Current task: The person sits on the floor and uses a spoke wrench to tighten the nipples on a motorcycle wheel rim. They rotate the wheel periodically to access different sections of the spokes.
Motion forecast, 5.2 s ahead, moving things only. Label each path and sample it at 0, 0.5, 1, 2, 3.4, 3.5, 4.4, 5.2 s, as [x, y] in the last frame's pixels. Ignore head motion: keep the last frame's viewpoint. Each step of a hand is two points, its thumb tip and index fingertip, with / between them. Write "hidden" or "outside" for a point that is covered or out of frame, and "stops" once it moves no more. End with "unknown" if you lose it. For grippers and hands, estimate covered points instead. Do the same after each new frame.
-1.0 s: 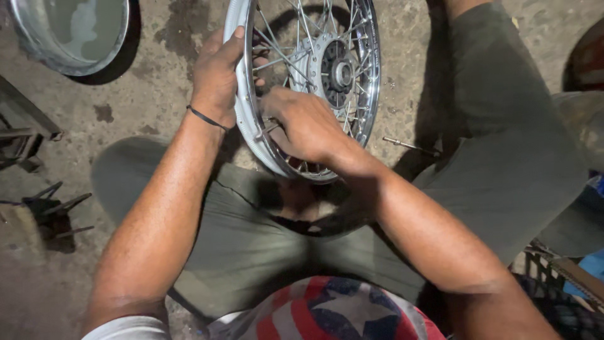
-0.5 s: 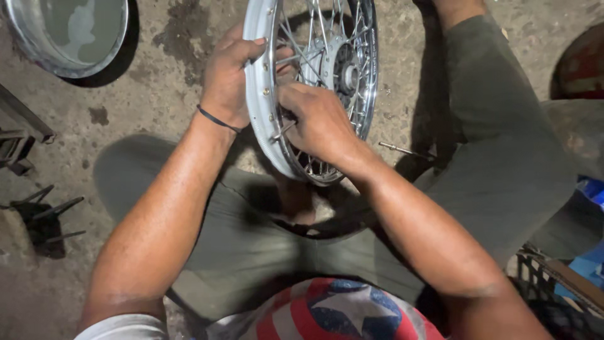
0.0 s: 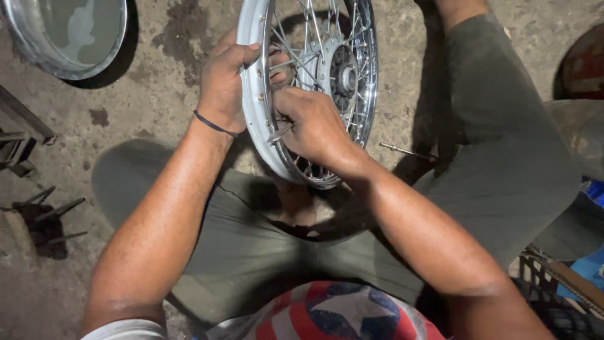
chrome spoked motorcycle wheel: [314, 73] [313, 71] [340, 80] [421, 117] [422, 116] [421, 116] [422, 118] [412, 124]
small metal spoke wrench: [281, 133] [281, 141] [375, 56] outside [595, 77] [595, 78] [598, 81] hidden
left hand: [251, 50]/[263, 24] [246, 48]/[257, 22] [342, 72]/[330, 46] [521, 142]/[518, 145] [507, 161]/[518, 149] [508, 161]/[518, 152] [509, 165]/[523, 154] [490, 147]/[492, 145]
right hand: [280, 126]/[277, 110] [281, 132]/[276, 109] [345, 64]/[347, 53] [581, 78]/[565, 83] [572, 75]/[557, 87] [572, 76]/[556, 86] [577, 74]/[563, 80] [533, 70]/[520, 75]

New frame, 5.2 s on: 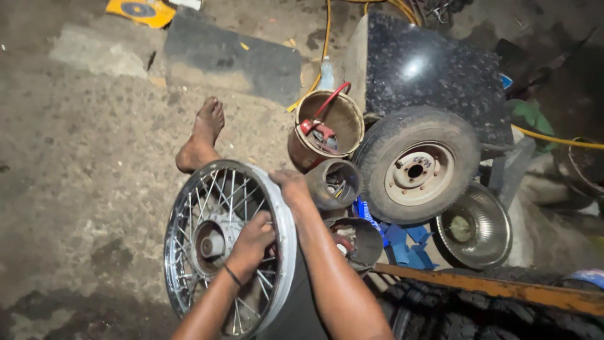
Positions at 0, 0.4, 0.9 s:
chrome spoked motorcycle wheel: [227, 248] [188, 267] [119, 280]
left hand: [280, 230]/[282, 227] [201, 273]/[175, 259] [81, 280]/[86, 272]
right hand: [272, 174]/[270, 178] [189, 208]/[188, 199] [145, 288]/[142, 277]

